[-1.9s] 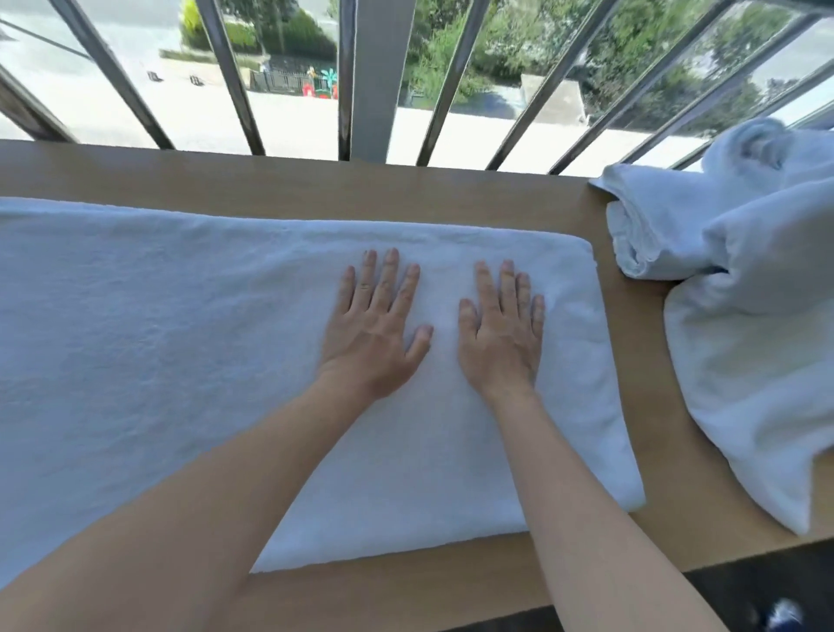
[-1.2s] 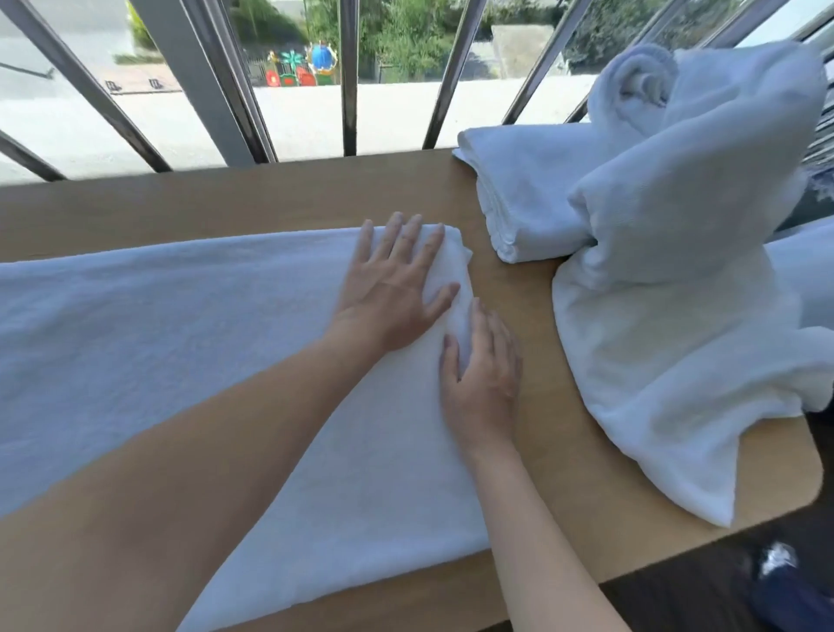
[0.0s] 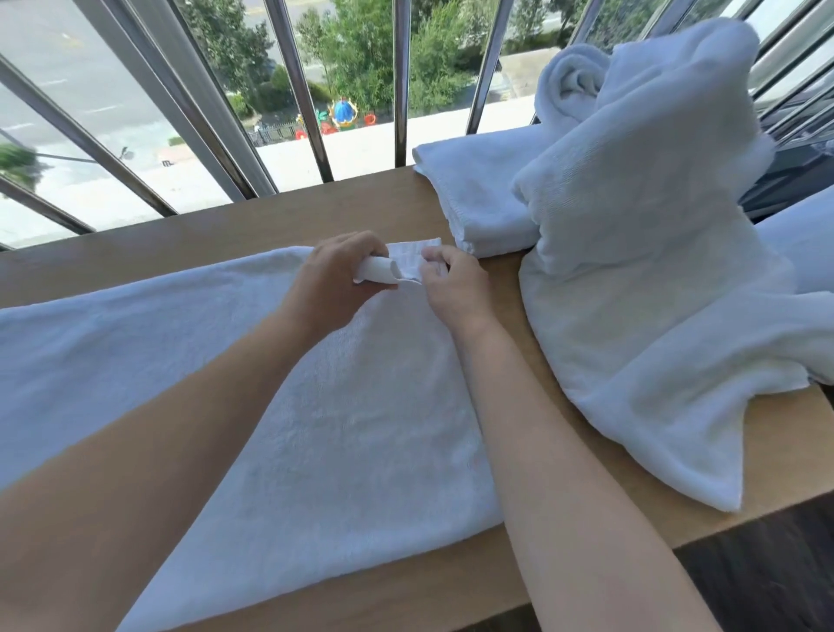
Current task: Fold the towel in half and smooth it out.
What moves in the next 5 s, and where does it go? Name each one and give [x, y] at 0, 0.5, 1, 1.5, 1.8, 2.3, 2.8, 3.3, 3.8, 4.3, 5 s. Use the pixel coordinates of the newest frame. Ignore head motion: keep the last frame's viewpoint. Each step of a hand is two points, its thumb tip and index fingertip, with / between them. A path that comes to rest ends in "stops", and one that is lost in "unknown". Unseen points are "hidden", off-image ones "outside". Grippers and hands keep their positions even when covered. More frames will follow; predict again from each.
white bath towel: [156, 378] [144, 383] [143, 387] [131, 413] [134, 419] [139, 412] [141, 416] [171, 396] [177, 379] [6, 405] outside
left hand: [395, 281]/[375, 269] [399, 270]/[384, 256] [408, 268]/[393, 215] [379, 335]/[363, 288] [383, 335]/[364, 286] [405, 348]/[390, 298] [435, 378]/[416, 324] [456, 298]/[442, 252] [483, 288]/[437, 261] [320, 245]/[306, 249] outside
right hand: [424, 264]/[421, 254] [426, 258]/[428, 262] [434, 293]/[438, 285] [432, 308]/[415, 320] [424, 312]/[430, 303] [455, 288]/[459, 303] [439, 283]/[448, 281] [464, 420]/[484, 456] [424, 458]/[423, 482] [234, 478]/[275, 496] outside

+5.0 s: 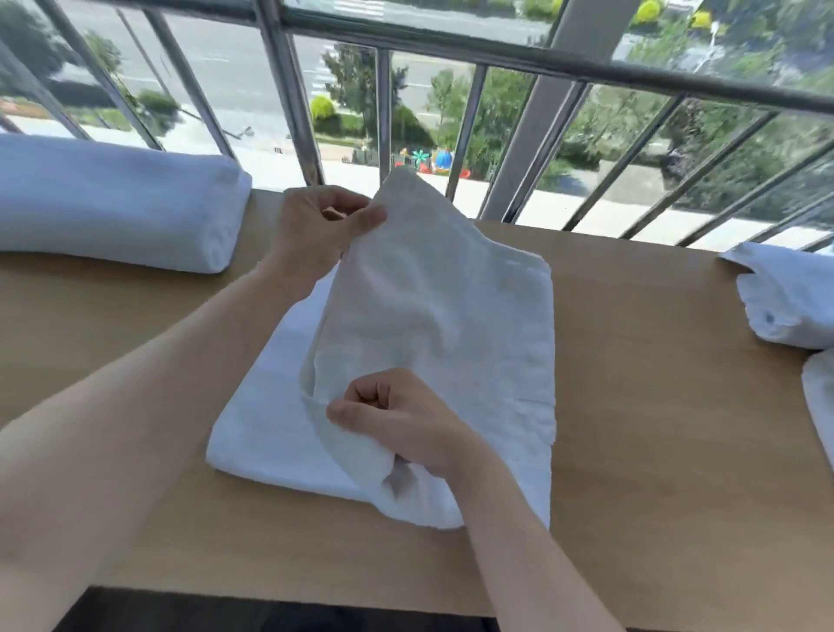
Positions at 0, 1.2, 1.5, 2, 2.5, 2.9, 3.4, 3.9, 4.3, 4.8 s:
white bath towel: [424, 345] [347, 343] [352, 342] [364, 351] [405, 364] [413, 350] [425, 346] stops
left hand: [384, 211]/[376, 213] [251, 273]/[245, 281] [252, 280]/[238, 277] [290, 314]/[259, 300] [363, 387]/[357, 346] [367, 313]/[380, 280] [421, 373]/[407, 327] [418, 370]/[406, 324] [414, 362]/[410, 323] [383, 350]/[392, 312]
right hand: [332, 411]/[364, 432] [195, 405]/[220, 419] [248, 368]/[252, 385] [380, 370]/[373, 333] [413, 380]/[437, 347] [429, 386]/[428, 357] [455, 311]/[462, 271] [502, 266]/[520, 237] [442, 388]/[450, 347] [385, 397]/[411, 354]

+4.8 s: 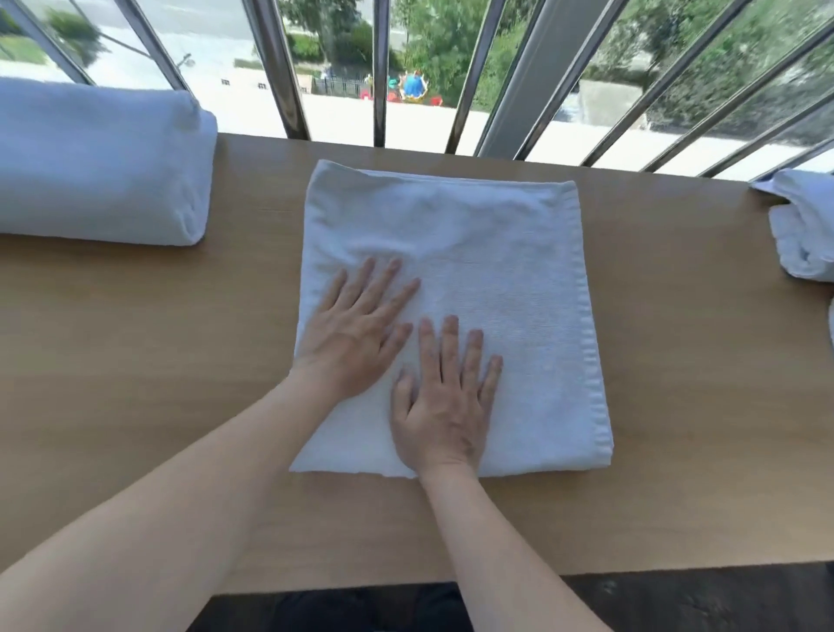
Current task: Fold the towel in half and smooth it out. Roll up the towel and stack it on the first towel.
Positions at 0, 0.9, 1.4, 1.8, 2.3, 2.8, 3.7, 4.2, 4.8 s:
white bath towel: [450, 313] [450, 313] [450, 313] [450, 313] [448, 323] [443, 336] [451, 242] [452, 244] [459, 226]
left hand: [404, 323]/[408, 277] [402, 283]/[376, 236] [370, 380]/[360, 327] [335, 418]/[330, 368] [312, 459]/[323, 413] [310, 433]/[301, 390] [306, 120]/[311, 175] [314, 129]/[309, 164] [462, 187]/[441, 152]
right hand: [409, 374]/[434, 323] [417, 377]/[433, 317] [430, 387]/[438, 332] [512, 423]/[538, 376] [503, 456]/[520, 391] [551, 442]/[556, 406] [548, 174]/[536, 182] [520, 184]/[514, 191] [481, 194]/[471, 172]

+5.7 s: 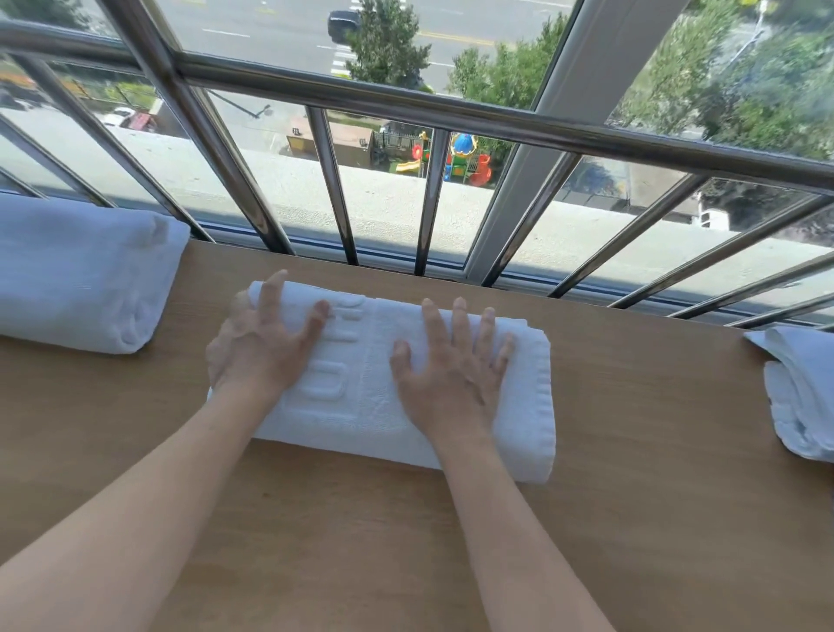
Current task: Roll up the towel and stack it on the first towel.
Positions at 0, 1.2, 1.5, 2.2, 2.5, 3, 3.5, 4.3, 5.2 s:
white bath towel: [384, 371] [286, 404] [18, 348] [52, 259] [61, 264] [58, 260] [75, 237] stops
left hand: [321, 300]/[279, 273] [91, 288]/[144, 315] outside outside outside outside outside [4, 389]/[50, 328] outside
right hand: [402, 342]/[427, 304] [420, 381]/[447, 368] [163, 294]/[214, 296] [110, 184]/[154, 191] [119, 180]/[162, 198] [80, 174]/[124, 189] outside/[10, 158] [43, 426]/[107, 364] outside

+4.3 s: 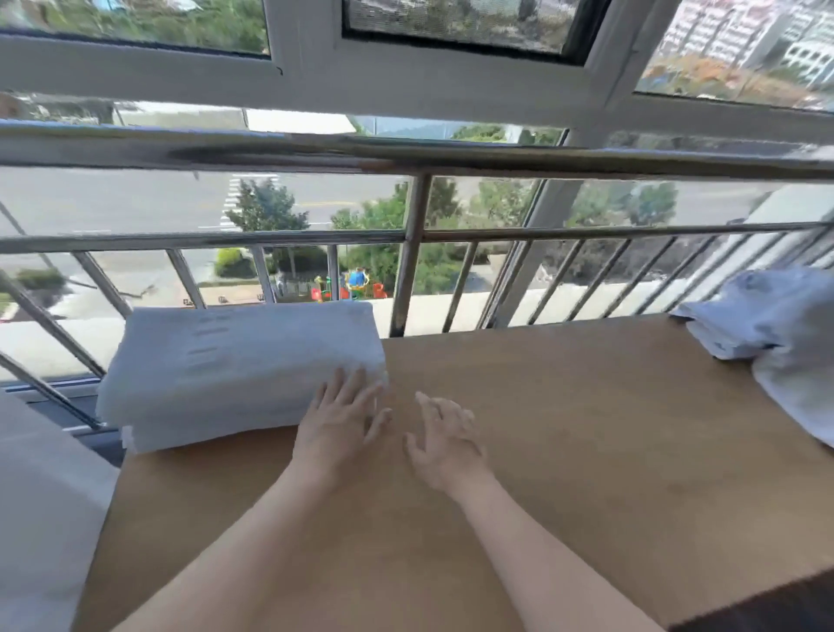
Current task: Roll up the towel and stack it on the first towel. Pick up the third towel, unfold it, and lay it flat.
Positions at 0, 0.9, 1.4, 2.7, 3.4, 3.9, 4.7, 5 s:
white bath towel: [801, 358] [801, 358] [801, 358] [797, 380] outside [779, 425] [540, 448] [537, 453]
left hand: [386, 411]/[379, 380] [806, 544]/[774, 496] [818, 474]/[789, 448] [819, 348]/[776, 316] outside outside [540, 448]/[486, 454] [514, 434]/[470, 427]
right hand: [409, 429]/[419, 390] outside outside outside outside outside [542, 447]/[549, 460] [532, 443]/[532, 450]

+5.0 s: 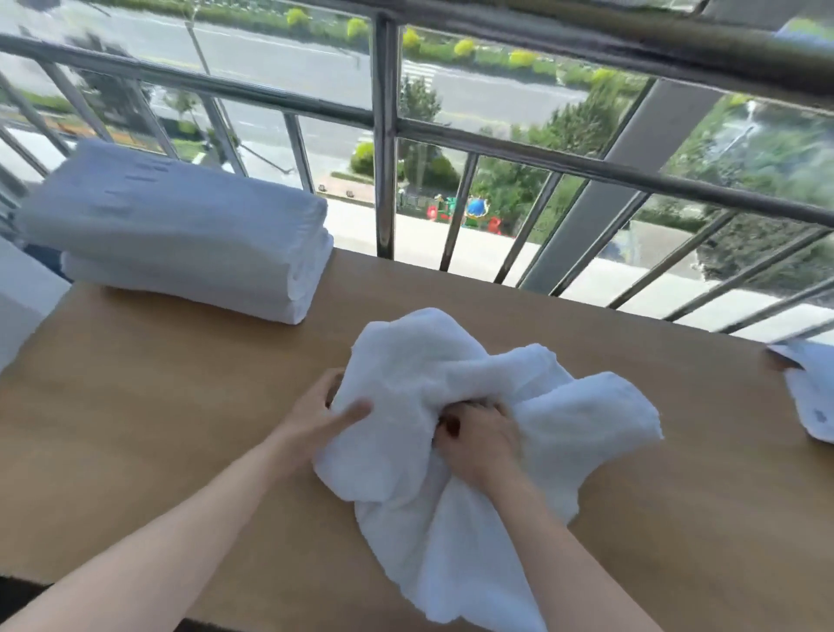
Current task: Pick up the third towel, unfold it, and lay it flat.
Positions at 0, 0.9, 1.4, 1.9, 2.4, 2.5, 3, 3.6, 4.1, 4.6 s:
white bath towel: [463, 437] [409, 455] [493, 474] [632, 490] [591, 477] [594, 477] [533, 447] [509, 435] [494, 447] [499, 451]
left hand: [376, 400]/[365, 375] [320, 415]/[300, 378] [375, 433]/[337, 390] [457, 444]/[425, 401] [420, 394]/[406, 411] [437, 376]/[428, 389] [387, 335]/[389, 322] [368, 365]/[354, 350] [337, 453]/[338, 455] [319, 461]/[301, 476]
right hand: [441, 423]/[442, 430] [414, 518]/[473, 468] [404, 461]/[443, 422] [597, 463]/[622, 441] [439, 449]/[465, 410] [448, 460]/[466, 418] [417, 456]/[433, 417] [392, 442]/[421, 405] [382, 454]/[406, 415] [390, 457]/[409, 417]

